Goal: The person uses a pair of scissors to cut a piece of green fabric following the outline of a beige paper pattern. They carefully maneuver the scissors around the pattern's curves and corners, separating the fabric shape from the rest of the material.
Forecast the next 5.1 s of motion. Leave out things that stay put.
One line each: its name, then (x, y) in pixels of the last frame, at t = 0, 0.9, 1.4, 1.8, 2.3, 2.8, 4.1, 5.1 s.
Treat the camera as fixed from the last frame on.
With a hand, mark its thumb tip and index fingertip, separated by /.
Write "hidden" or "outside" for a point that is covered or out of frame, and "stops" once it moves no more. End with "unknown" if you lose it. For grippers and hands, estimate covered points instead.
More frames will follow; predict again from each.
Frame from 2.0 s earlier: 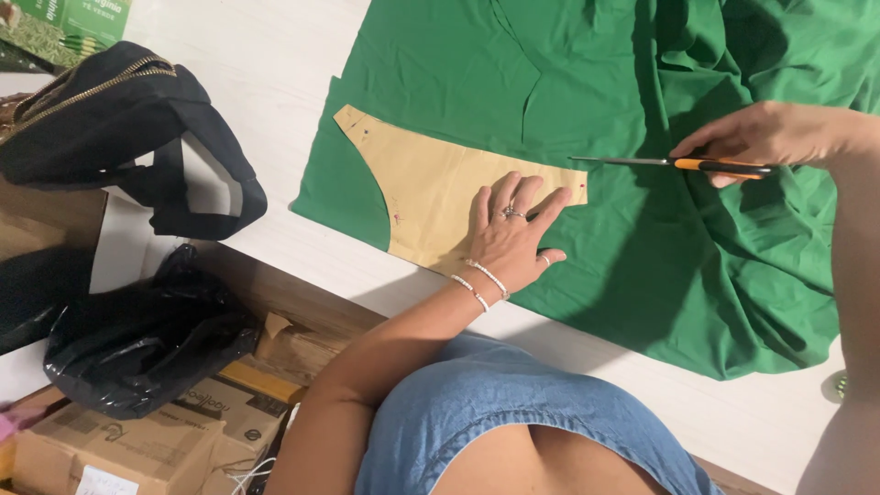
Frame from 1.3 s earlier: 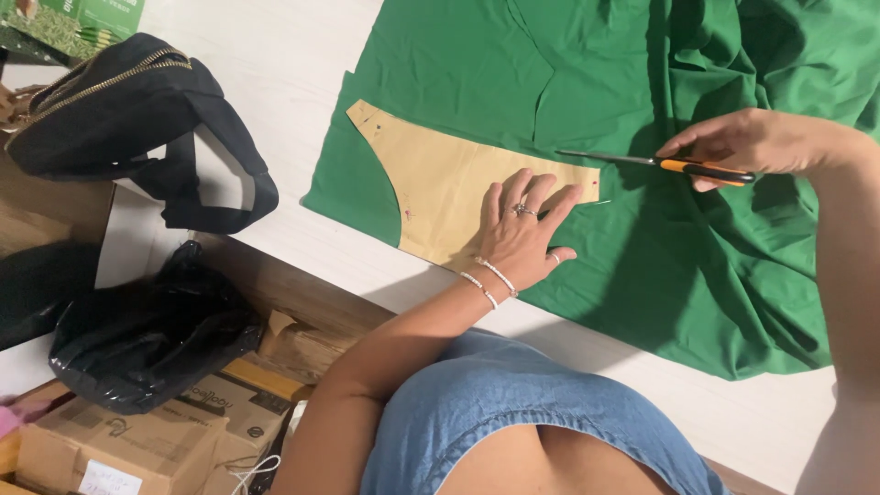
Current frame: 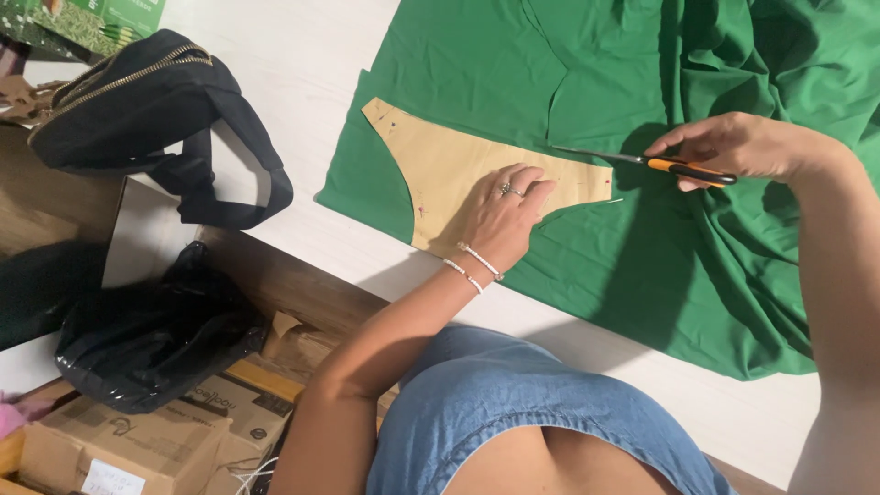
orange and black scissors: (652, 162) (627, 164) (614, 165) (607, 165) (593, 158) (582, 156) (544, 150) (509, 144)
left hand: (529, 210)/(551, 186) (537, 227)/(514, 174) (536, 227)/(512, 171) (535, 228)/(508, 171) (530, 221)/(503, 175) (526, 216)/(502, 176) (516, 214)/(495, 179) (513, 211)/(493, 191)
right hand: (680, 184)/(646, 157) (653, 187)/(626, 159) (642, 189)/(613, 163) (633, 189)/(606, 163) (619, 182)/(594, 156) (607, 179)/(581, 153) (567, 176)/(547, 145) (528, 170)/(512, 138)

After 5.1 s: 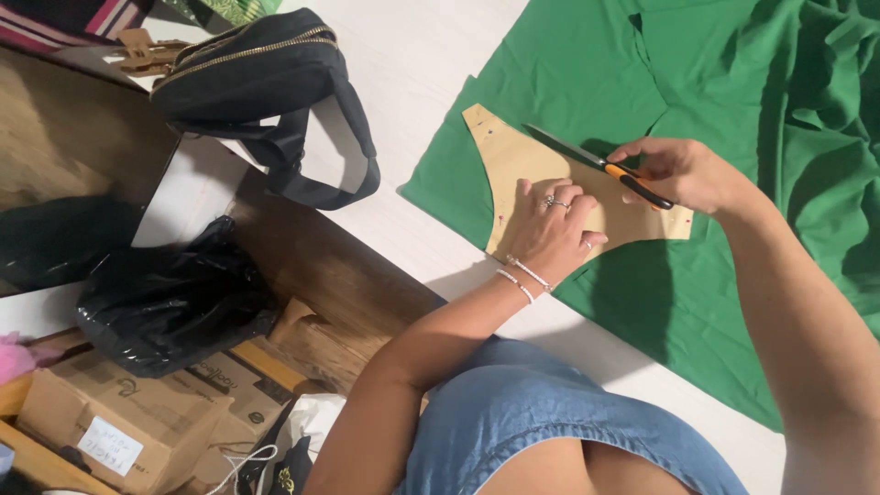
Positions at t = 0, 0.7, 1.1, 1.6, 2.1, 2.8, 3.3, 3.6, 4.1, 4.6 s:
orange and black scissors: (606, 168) (599, 163) (585, 155) (588, 153) (580, 157) (579, 155) (661, 169) (651, 165) (590, 150) (575, 155)
left hand: (598, 233)/(587, 210) (591, 230)/(589, 210) (591, 236)/(592, 207) (590, 236)/(592, 209) (588, 233)/(585, 213) (500, 184)/(485, 140) stops
right hand: (623, 195)/(608, 162) (618, 189)/(602, 162) (611, 180)/(588, 154) (608, 179)/(592, 151) (607, 178)/(592, 153) (596, 183)/(580, 156) (693, 194)/(671, 170) (680, 187)/(657, 163) (625, 177)/(596, 149) (596, 183)/(577, 156)

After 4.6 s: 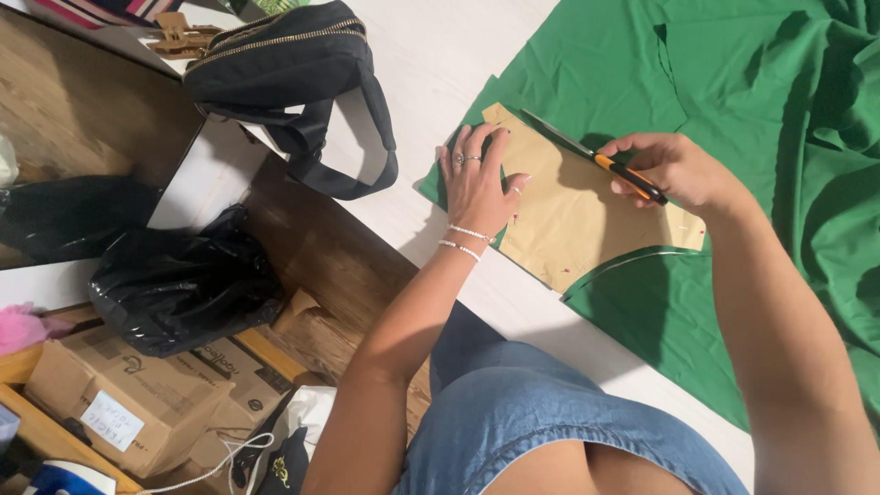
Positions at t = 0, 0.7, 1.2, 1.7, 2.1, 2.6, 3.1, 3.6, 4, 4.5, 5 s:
orange and black scissors: (597, 158) (583, 153) (569, 147) (557, 144) (553, 143) (547, 127) (879, 315) (728, 384) (692, 374) (633, 361) (466, 336)
beige paper pattern pinned to green fabric piece: (571, 206) (571, 206) (571, 206) (571, 206) (571, 206) (571, 206) (571, 206) (555, 193) (546, 191) (556, 211) (556, 211)
left hand: (523, 181)/(506, 136) (524, 178)/(503, 133) (524, 179)/(502, 133) (524, 179)/(502, 133) (524, 180)/(503, 133) (524, 180)/(503, 133) (537, 181)/(532, 136) (649, 236)/(689, 245) (642, 236)/(695, 237) (517, 148)/(560, 145) (441, 227)/(465, 224)
right hand: (616, 187)/(599, 160) (596, 186)/(589, 151) (580, 181)/(575, 148) (566, 177)/(562, 144) (563, 175)/(558, 143) (561, 164)/(552, 124) (842, 346)/outside (702, 416)/(730, 382) (671, 405)/(694, 377) (609, 398)/(639, 359) (444, 358)/(472, 332)

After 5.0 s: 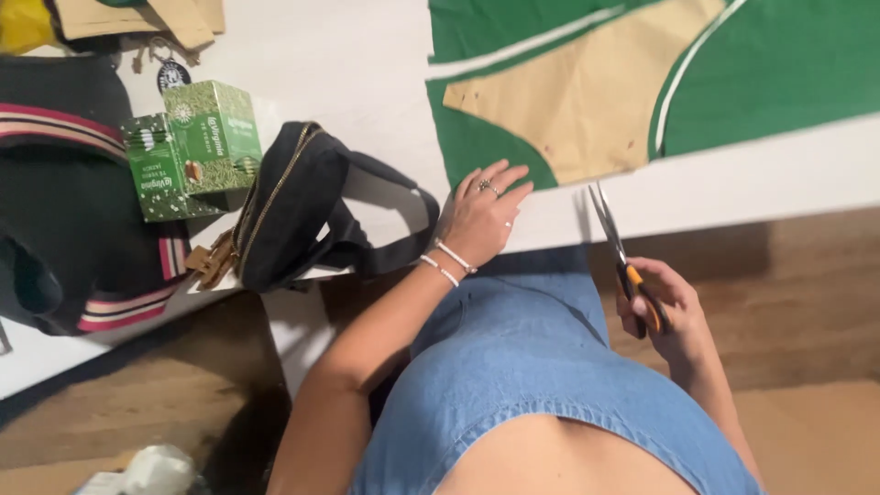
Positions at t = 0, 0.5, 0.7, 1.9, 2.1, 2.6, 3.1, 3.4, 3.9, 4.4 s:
orange and black scissors: (626, 267) (566, 264) (570, 265) (575, 263) stops
left hand: (516, 208)/(533, 186) (510, 222)/(524, 193) (526, 223)/(540, 190) stops
right hand: (628, 300)/(627, 260) (556, 299)/(568, 259) (560, 298)/(572, 259) (564, 298)/(576, 258) stops

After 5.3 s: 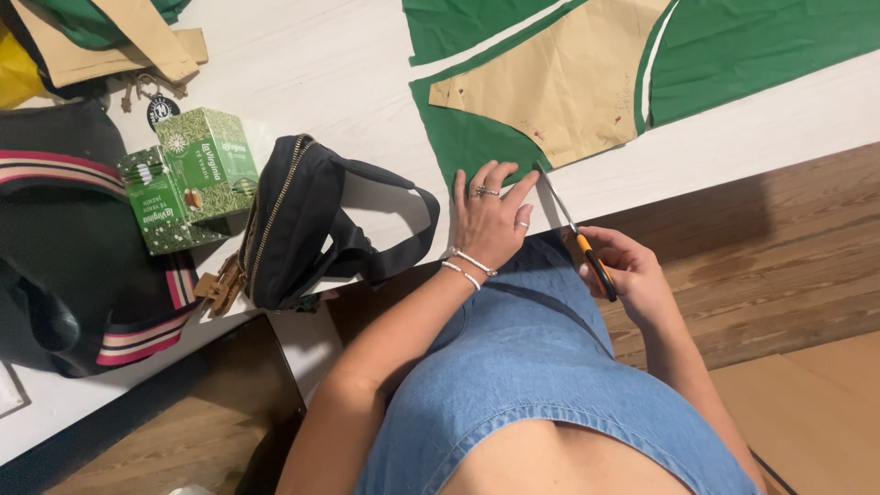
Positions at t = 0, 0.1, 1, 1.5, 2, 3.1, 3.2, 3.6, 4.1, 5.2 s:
orange and black scissors: (579, 237) (580, 237) (577, 226) (574, 227) (577, 228) (566, 219) (569, 219) (572, 214) (566, 200) (569, 186)
left hand: (527, 207)/(534, 175) (527, 207)/(536, 175) (527, 208)/(528, 169) (527, 209)/(520, 167) (525, 211)/(517, 170) stops
right hand: (578, 272)/(581, 231) (579, 272)/(580, 232) (579, 261)/(576, 222) (575, 260)/(572, 223) (580, 262)/(576, 224) (562, 257)/(564, 218) (565, 257)/(567, 217) (573, 254)/(573, 213) (574, 241)/(569, 202) (585, 225)/(575, 186)

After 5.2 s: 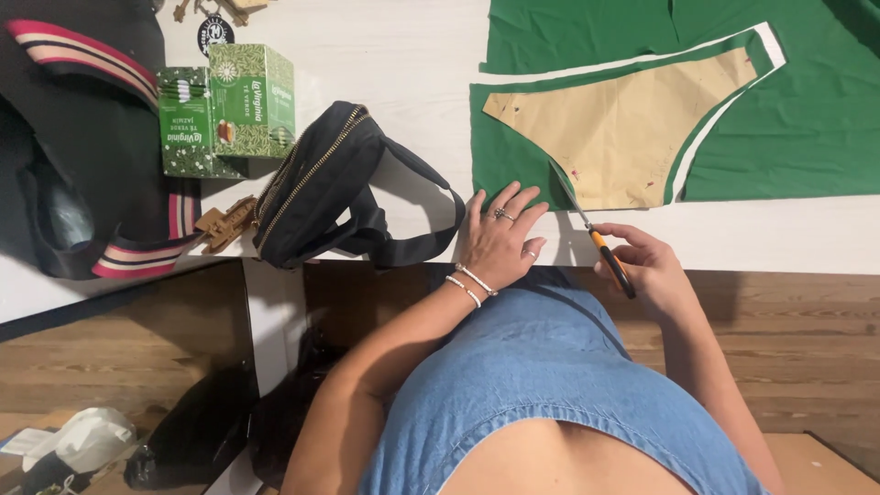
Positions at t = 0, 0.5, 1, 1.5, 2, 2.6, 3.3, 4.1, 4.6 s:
orange and black scissors: (593, 232) (587, 219) (592, 216) (601, 212) (594, 200) (595, 196) (591, 186) (581, 175) (569, 164)
left hand: (541, 240)/(545, 206) (539, 241)/(544, 210) (548, 246)/(555, 211) (564, 255)/(582, 211) (569, 256)/(569, 224) (572, 255)/(574, 220) (578, 254)/(573, 220) (577, 253)/(570, 228) (577, 254)/(575, 222)
right hand: (597, 272)/(598, 233) (594, 257)/(592, 220) (607, 252)/(599, 214) (620, 246)/(606, 211) (610, 235)/(597, 201) (615, 226)/(599, 195) (612, 217)/(592, 185) (605, 207)/(584, 175) (593, 193)/(574, 165)

